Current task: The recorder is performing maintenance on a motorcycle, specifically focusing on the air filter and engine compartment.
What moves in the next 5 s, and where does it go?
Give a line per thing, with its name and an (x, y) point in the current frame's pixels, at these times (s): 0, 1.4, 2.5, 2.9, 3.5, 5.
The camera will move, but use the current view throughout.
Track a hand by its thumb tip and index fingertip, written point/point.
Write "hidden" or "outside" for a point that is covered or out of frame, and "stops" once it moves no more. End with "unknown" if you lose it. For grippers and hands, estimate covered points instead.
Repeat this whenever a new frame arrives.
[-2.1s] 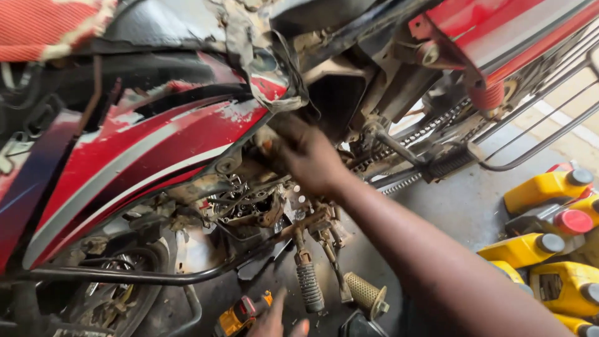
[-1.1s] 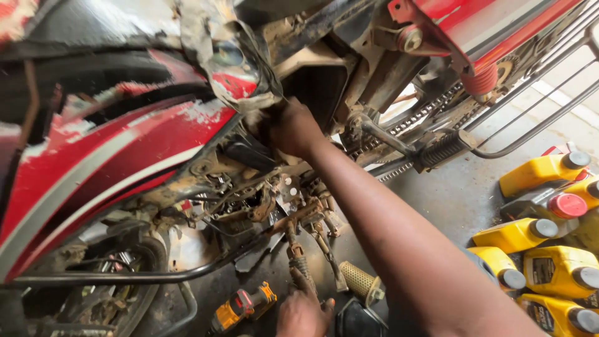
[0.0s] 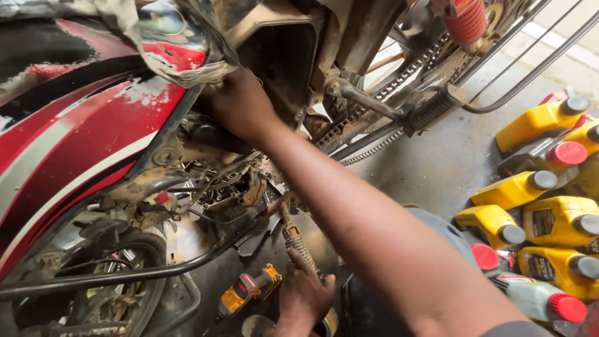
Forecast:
dirty beige rag: (208, 97) (219, 93) (270, 88) (249, 81) (313, 9) (292, 25)
left hand: (330, 277)/(286, 249) (332, 270)/(287, 244) (327, 269)/(284, 242) (333, 265)/(292, 236) (318, 242)/(292, 222) (315, 227)/(293, 214)
right hand: (197, 93)/(195, 84) (232, 44)/(223, 35) (281, 34)/(264, 56) (272, 35)/(262, 43) (304, 45)/(280, 42) (291, 70)/(284, 47)

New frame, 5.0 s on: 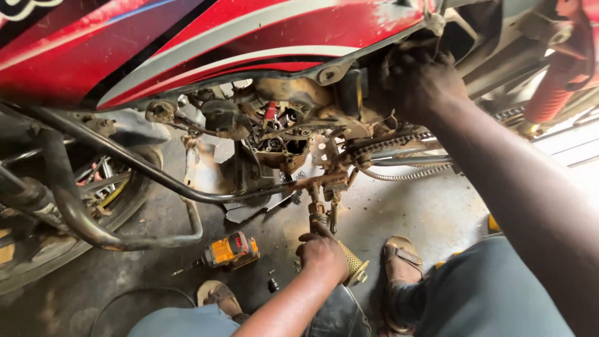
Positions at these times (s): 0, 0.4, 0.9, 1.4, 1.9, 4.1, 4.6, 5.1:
dirty beige rag: (407, 60) (457, 50) (409, 98) (345, 164) (355, 165) hidden hidden hidden
left hand: (315, 237)/(298, 216) (328, 230)/(303, 210) (358, 229)/(329, 211) (356, 169)/(341, 153) (353, 171)/(360, 159) unknown
right hand: (386, 94)/(387, 73) (412, 80)/(427, 33) (404, 114)/(397, 103) (355, 170)/(340, 164) (377, 148)/(363, 162) (323, 97)/(331, 91) (352, 55)/(359, 56) (349, 84)/(358, 81)

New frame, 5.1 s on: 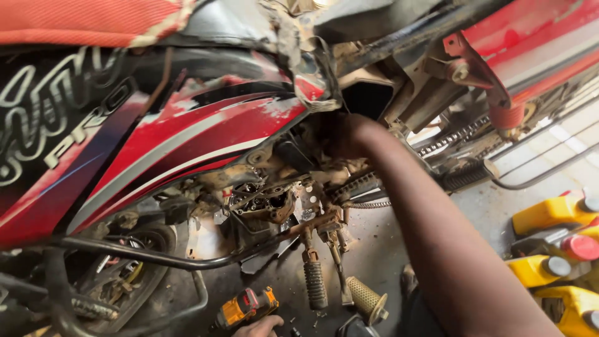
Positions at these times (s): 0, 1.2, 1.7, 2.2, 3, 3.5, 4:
dirty beige rag: hidden (335, 118) (331, 126) (328, 134) hidden hidden hidden
right hand: (317, 117)/(326, 111) (338, 153)/(322, 118) (332, 144)/(310, 115) (335, 150)/(330, 148) (332, 140)/(334, 137) (331, 158)/(332, 160) (327, 146)/(325, 127)

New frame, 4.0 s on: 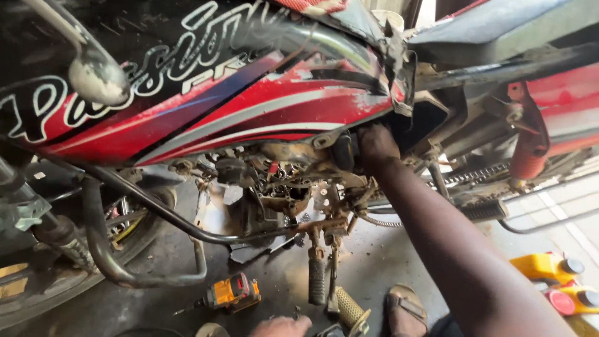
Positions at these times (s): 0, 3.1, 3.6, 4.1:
right hand: (358, 159)/(361, 142) (344, 152)/(352, 147) (351, 161)/(361, 151) (344, 160)/(349, 134)

